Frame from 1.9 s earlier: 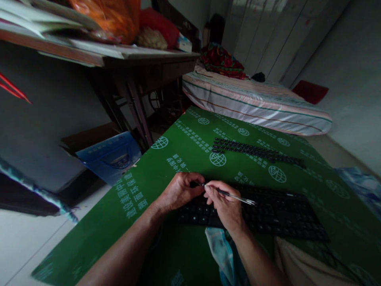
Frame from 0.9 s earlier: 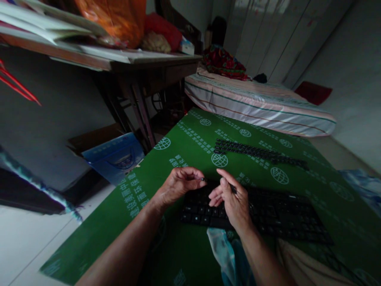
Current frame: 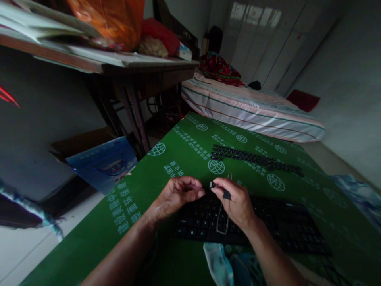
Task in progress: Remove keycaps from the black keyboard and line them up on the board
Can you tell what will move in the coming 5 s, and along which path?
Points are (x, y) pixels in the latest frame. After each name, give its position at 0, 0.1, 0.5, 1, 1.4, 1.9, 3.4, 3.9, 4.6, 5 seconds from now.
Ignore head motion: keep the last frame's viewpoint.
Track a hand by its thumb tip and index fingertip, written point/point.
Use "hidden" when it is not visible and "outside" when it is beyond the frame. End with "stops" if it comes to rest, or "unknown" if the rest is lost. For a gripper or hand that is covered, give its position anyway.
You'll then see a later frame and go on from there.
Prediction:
wire keycap puller with black handle: (226, 195) (231, 182) (233, 167) (231, 163) (230, 161) (230, 161) (230, 161) (234, 160) (242, 203) (227, 207)
black keycap: (213, 185) (222, 174) (226, 164) hidden hidden hidden hidden hidden hidden hidden
right hand: (216, 189)/(211, 182) (222, 179)/(219, 173) (227, 167)/(225, 163) (226, 164)/(224, 160) (225, 163)/(224, 158) (225, 162)/(224, 158) (226, 162)/(224, 158) (228, 157)/(227, 154) (225, 203)/(228, 206) (209, 210)/(213, 215)

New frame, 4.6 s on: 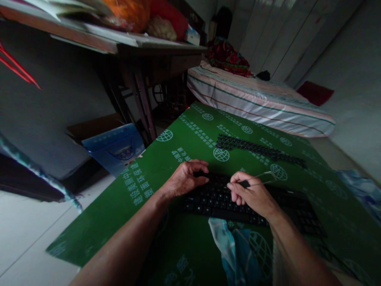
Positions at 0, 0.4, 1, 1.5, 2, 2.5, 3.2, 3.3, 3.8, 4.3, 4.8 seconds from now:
wire keycap puller with black handle: (244, 184) (230, 187) (224, 188) (222, 187) (224, 189) (221, 193) (220, 193) (220, 192) (224, 191) (227, 188) (228, 190)
left hand: (209, 181)/(210, 177) (208, 181)/(210, 177) (208, 183)/(210, 179) (208, 184)/(210, 181) (207, 192)/(213, 188) (212, 200)/(219, 193) (214, 198)/(219, 192) (214, 197)/(219, 192) (215, 196)/(220, 192) (215, 186)/(220, 185) (214, 180)/(216, 179)
right hand: (228, 183)/(231, 187) (213, 189)/(217, 194) (211, 191)/(215, 198) (211, 195)/(214, 198) (209, 192)/(214, 196) (216, 190)/(214, 190) (217, 191)/(214, 191) (217, 191)/(214, 191) (219, 190)/(218, 191) (217, 182)/(219, 187) (219, 183)/(211, 183)

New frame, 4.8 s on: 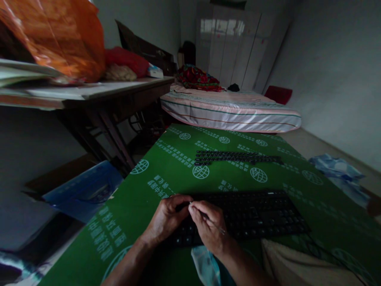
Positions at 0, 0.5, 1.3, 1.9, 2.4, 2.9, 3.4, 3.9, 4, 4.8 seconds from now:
wire keycap puller with black handle: (204, 215) (207, 213) (200, 220) (200, 215) (221, 176) (220, 170) (220, 170) (219, 166) stops
black keycap: (190, 203) (192, 202) (187, 205) (188, 205) (214, 175) (215, 170) (215, 169) hidden hidden hidden
right hand: (193, 210)/(186, 212) (200, 207)/(193, 198) (191, 213)/(186, 206) (193, 211)/(185, 205) (216, 178)/(213, 175) (216, 173)/(214, 169) (216, 172)/(214, 169) (215, 169)/(213, 165) stops

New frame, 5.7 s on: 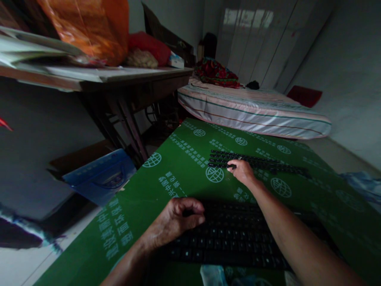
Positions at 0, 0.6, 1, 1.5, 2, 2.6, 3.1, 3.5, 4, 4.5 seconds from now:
wire keycap puller with black handle: (233, 166) (249, 171) (262, 200) (238, 222) (226, 225) (226, 223) (226, 225) (227, 229) (232, 223) (237, 226)
left hand: (205, 221)/(204, 218) (205, 220)/(205, 218) (207, 221)/(207, 218) (209, 222)/(208, 219) (209, 224)/(208, 222) (208, 224)/(210, 222) (212, 238)/(218, 229) (215, 234)/(218, 231) (216, 229)/(221, 225) (215, 222)/(217, 220)
right hand: (229, 169)/(227, 164) (240, 166)/(237, 163) (244, 197)/(243, 198) (220, 224)/(224, 228) (212, 225)/(217, 238) (211, 229)/(216, 233) (217, 226)/(219, 228) (220, 229)/(220, 228) (220, 222)/(225, 224) (218, 221)/(218, 225)

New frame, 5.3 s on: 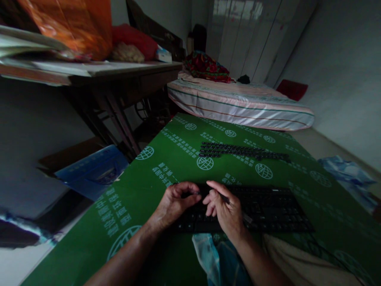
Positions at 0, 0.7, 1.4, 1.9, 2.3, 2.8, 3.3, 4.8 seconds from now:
wire keycap puller with black handle: (225, 199) (210, 207) (229, 172) (228, 163) (228, 161) (227, 160) (227, 159) (239, 159)
black keycap: (201, 193) (198, 194) (222, 167) (223, 160) hidden hidden hidden hidden
left hand: (201, 198)/(201, 195) (201, 199)/(199, 195) (201, 198)/(200, 197) (200, 199)/(199, 200) stops
right hand: (212, 193)/(206, 184) (202, 202)/(196, 192) (223, 171)/(221, 167) (225, 163)/(222, 160) (224, 161)/(221, 157) (224, 159)/(221, 155) (224, 159)/(221, 155) (231, 155)/(230, 152)

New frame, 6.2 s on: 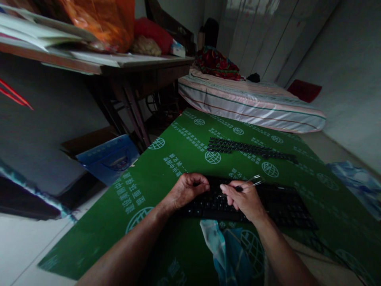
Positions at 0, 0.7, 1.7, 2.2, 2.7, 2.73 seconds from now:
wire keycap puller with black handle: (238, 189) (222, 191) (223, 189) (223, 192) (227, 193) (227, 193)
left hand: (209, 188)/(209, 190) (210, 189)/(210, 192) (214, 199)/(218, 193) (214, 199)/(220, 191) (216, 200)/(218, 197) (216, 200)/(218, 197)
right hand: (222, 186)/(228, 200) (213, 191)/(218, 199) (217, 191)/(216, 190) (218, 192)/(217, 190) (220, 192)/(221, 193) (220, 192)/(221, 193)

